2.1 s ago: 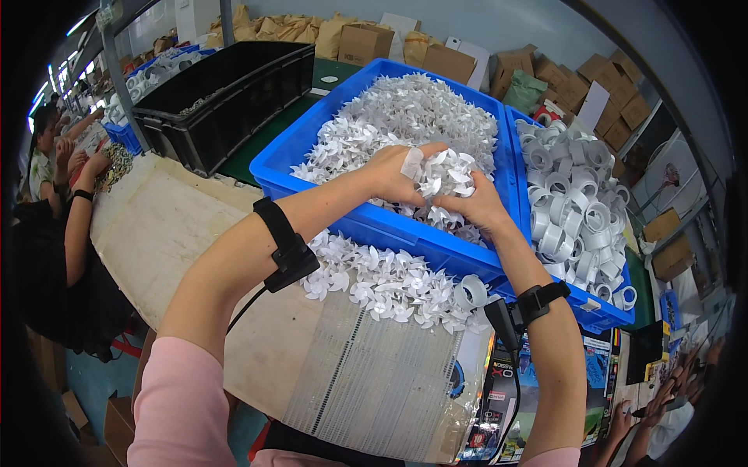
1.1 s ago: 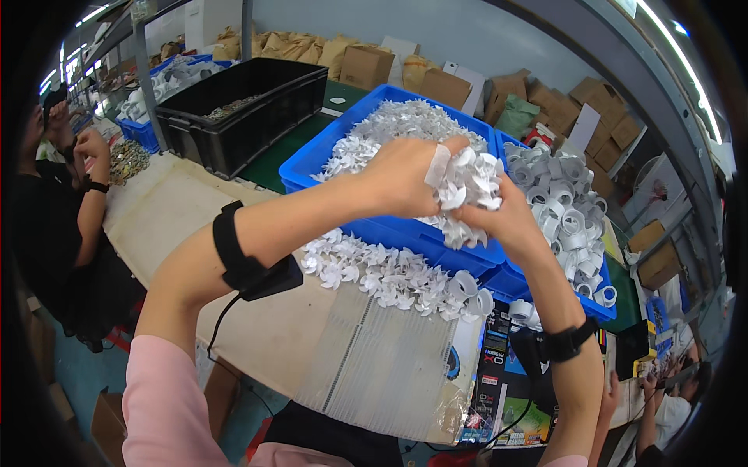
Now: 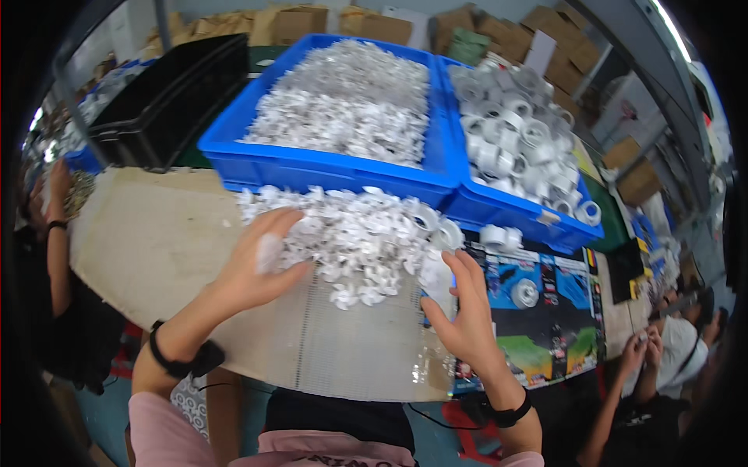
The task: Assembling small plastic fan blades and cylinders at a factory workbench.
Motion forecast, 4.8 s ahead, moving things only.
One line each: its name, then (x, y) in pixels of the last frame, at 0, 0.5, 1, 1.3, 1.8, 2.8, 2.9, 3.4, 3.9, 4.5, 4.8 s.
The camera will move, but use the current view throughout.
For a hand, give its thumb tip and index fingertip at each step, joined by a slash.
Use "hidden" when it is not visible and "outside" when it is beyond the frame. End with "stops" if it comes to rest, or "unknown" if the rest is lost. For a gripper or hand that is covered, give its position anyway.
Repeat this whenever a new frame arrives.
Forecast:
white motor housing with wire: (525, 293) (530, 295) (499, 341) (444, 357) (379, 376) (358, 370) (358, 370) (369, 360) (367, 366) (348, 383) (353, 375)
white plastic fan blade: hidden hidden (284, 248) (302, 298) (329, 381) (342, 374) (342, 374) (348, 361) (353, 370) (341, 376) (335, 378)
left hand: (301, 268)/(303, 214) (293, 282)/(285, 258) (288, 260)/(281, 254) (290, 286)/(291, 283) (347, 337)/(358, 348) (356, 336)/(381, 329) (357, 334)/(382, 326) (354, 330)/(376, 326) (357, 330)/(382, 324) (357, 335)/(387, 348) (348, 342)/(369, 350)
right hand: (434, 303)/(454, 255) (519, 300)/(544, 287) (485, 357)/(514, 321) (425, 381)/(454, 337) (357, 407)/(392, 346) (340, 395)/(367, 343) (341, 395)/(367, 344) (351, 388)/(383, 336) (351, 392)/(378, 342) (360, 396)/(366, 353) (359, 392)/(360, 337)

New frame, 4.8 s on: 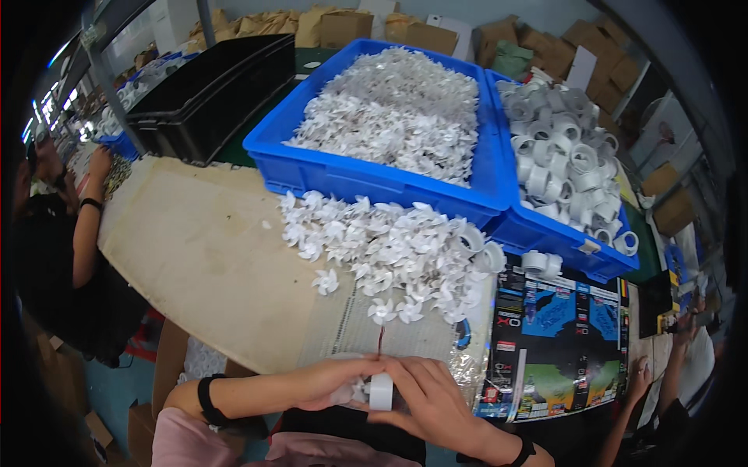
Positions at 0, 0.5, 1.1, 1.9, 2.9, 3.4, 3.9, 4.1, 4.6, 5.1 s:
white motor housing with wire: (381, 391) (354, 346) (358, 357) (370, 382) (357, 412) (358, 365) (365, 393) (360, 398) (340, 374) (219, 281)
white plastic fan blade: (360, 390) (361, 357) hidden hidden hidden hidden hidden hidden hidden hidden
white plastic cylinder ring: (490, 258) (505, 265) (390, 377) (389, 385) (380, 415) (374, 366) (379, 381) (370, 386) (359, 368) (229, 284)
left hand: (379, 356)/(397, 365) (359, 318)/(375, 329) (372, 359)/(371, 335) (369, 372)/(377, 356) (360, 426)/(366, 386) (345, 350)/(360, 339) (337, 372)/(374, 351) (322, 344)/(363, 363) (329, 320)/(347, 338) (191, 230)/(203, 242)
right hand: (382, 406)/(392, 353) (504, 283)/(499, 283) (397, 395)/(410, 349) (368, 409)/(391, 371) (350, 448)/(381, 397) (349, 398)/(392, 360) (355, 418)/(388, 375) (347, 416)/(382, 382) (341, 410)/(379, 364) (487, 373)/(510, 348)

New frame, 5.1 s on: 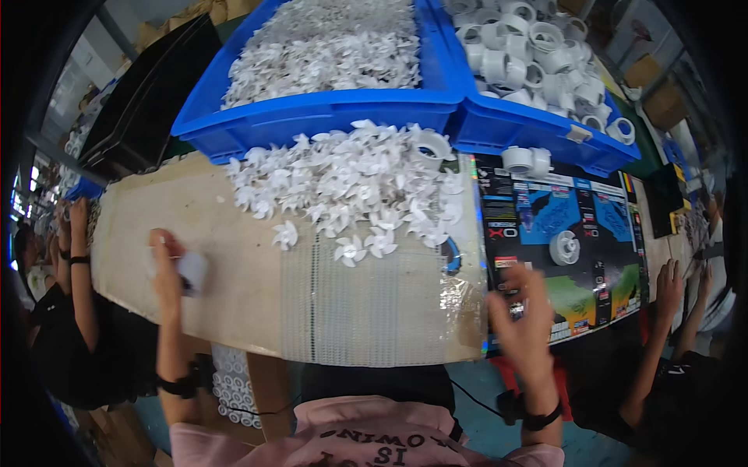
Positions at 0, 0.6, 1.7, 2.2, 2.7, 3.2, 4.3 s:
white motor housing with wire: (187, 273) (138, 263) hidden hidden hidden hidden hidden
white plastic cylinder ring: (199, 273) (148, 266) hidden hidden hidden hidden hidden
white motor housing with wire: (566, 248) (528, 294) (398, 340) (381, 345) (382, 339) (373, 340) (356, 311)
white plastic fan blade: (285, 235) hidden (339, 327) (355, 343) (353, 342) hidden (366, 327)
white plastic cylinder ring: (431, 147) (431, 147) (431, 147) (431, 147) (431, 147) (431, 147) (416, 305)
left hand: (157, 235)/(173, 241) (295, 247)/(294, 226) (348, 298)/(355, 326) (371, 300)/(398, 285) (368, 309)/(398, 293) (361, 294)/(400, 290) (343, 286)/(383, 292)
right hand: (492, 300)/(513, 268) (513, 316)/(532, 273) (392, 370)/(414, 301) (372, 375)/(391, 317) (372, 371)/(394, 308) (370, 368)/(386, 310) (429, 308)/(438, 275)

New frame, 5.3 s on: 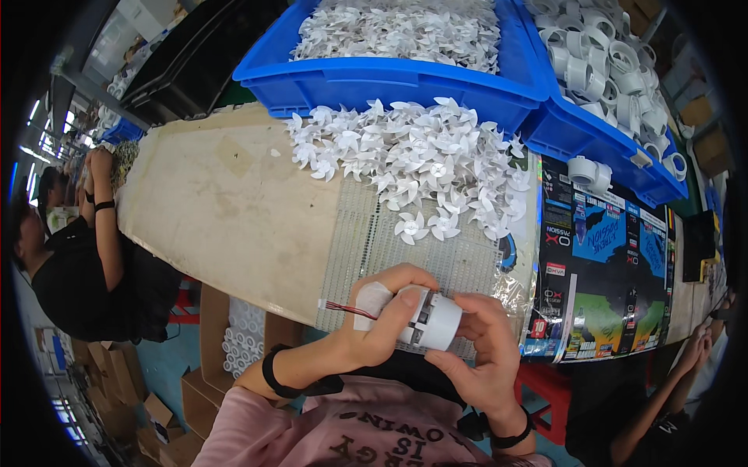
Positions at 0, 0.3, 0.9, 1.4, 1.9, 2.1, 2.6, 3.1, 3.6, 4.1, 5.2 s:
white motor housing with wire: (409, 315) (411, 321) (405, 340) (405, 290) (404, 336) (404, 342) (397, 331) (332, 285) (190, 195) (164, 165) hidden
white plastic cylinder ring: (439, 322) (442, 326) (435, 343) (430, 283) (424, 320) (423, 326) (417, 316) (357, 281) (197, 201) hidden hidden
white motor housing with wire: hidden hidden hidden hidden hidden hidden hidden hidden (632, 263) (632, 263) (444, 330)
left hand: (415, 292)/(430, 291) (414, 300)/(429, 293) (408, 326)/(428, 309) (394, 255)/(424, 259) (403, 297)/(431, 298) (391, 292)/(425, 309) (381, 263)/(414, 294) (326, 210)/(351, 225) (196, 135)/(184, 124) (316, 184)/(319, 158) (403, 289)/(424, 305)
right hand: (424, 357)/(457, 298) (422, 361)/(454, 301) (418, 374)/(448, 312) (413, 324)/(459, 280) (404, 346)/(443, 303) (406, 348)/(442, 311) (399, 349)/(439, 302) (419, 322)/(444, 287) (472, 307)/(477, 301) (530, 298)/(538, 288) (443, 353)/(475, 337)

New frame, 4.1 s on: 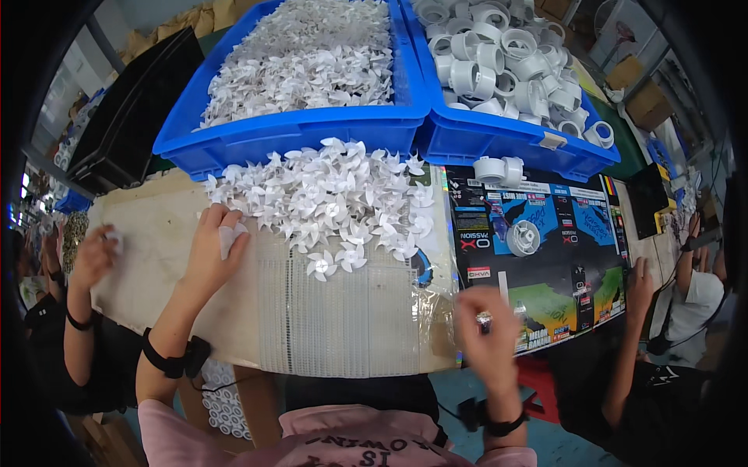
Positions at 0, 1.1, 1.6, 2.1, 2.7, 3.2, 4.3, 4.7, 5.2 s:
white motor housing with wire: (524, 238) (363, 357) (356, 358) (353, 362) (343, 362) (367, 353) (334, 322) (333, 330) (335, 340)
white plastic fan blade: hidden (330, 345) (325, 354) (331, 362) hidden hidden (364, 313) (363, 320) hidden
white plastic cylinder ring: (490, 170) (490, 170) (490, 170) (490, 170) (490, 170) (490, 170) (393, 323) (387, 321) (372, 340)
left hand: (242, 239)/(240, 214) (326, 325)/(350, 336) (326, 321)/(344, 331) (340, 336)/(372, 315) (326, 314)/(377, 315) (376, 370)/(384, 323) (341, 318)/(344, 293) (358, 349)/(339, 303) (340, 327)/(352, 314)
right hand: (460, 308)/(465, 297) (376, 377)/(405, 356) (358, 392)/(378, 331) (354, 394)/(373, 333) (346, 388)/(362, 334) (409, 329)/(416, 288) (393, 327)/(380, 297) (379, 351)/(383, 294) (367, 360)/(382, 318)

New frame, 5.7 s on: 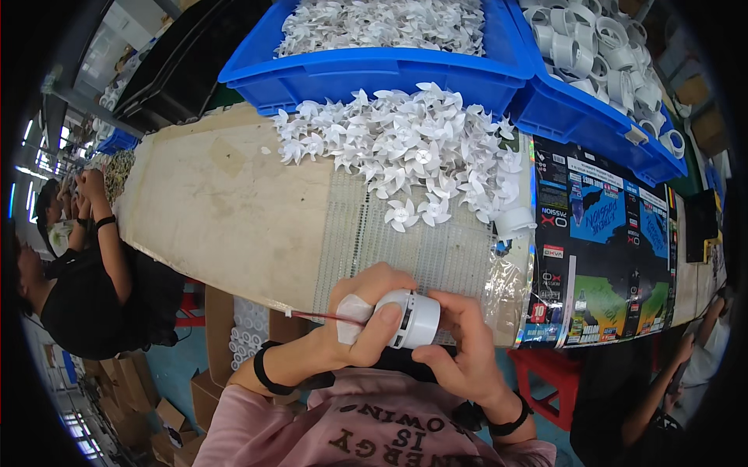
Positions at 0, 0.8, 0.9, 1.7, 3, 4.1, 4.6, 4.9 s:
white motor housing with wire: (394, 318) (387, 303) (384, 294) (389, 330) (391, 304) (179, 200) (173, 187) (173, 187)
white plastic cylinder ring: (422, 322) (412, 305) (410, 296) (404, 311) (406, 283) (192, 200) (182, 191) hidden
left hand: (398, 305)/(409, 286) (385, 282)/(410, 276) (378, 269)/(407, 266) (373, 283)/(406, 290) (331, 253)/(381, 255) (166, 163)/(166, 175) (400, 173)/(400, 125) (389, 154)/(389, 131)
right hand: (404, 353)/(431, 295) (395, 346)/(420, 284) (394, 339)/(424, 279) (388, 338)/(422, 296) (391, 324)/(417, 274) (398, 313)/(403, 290) (407, 295)/(405, 280) (412, 293)/(410, 281)

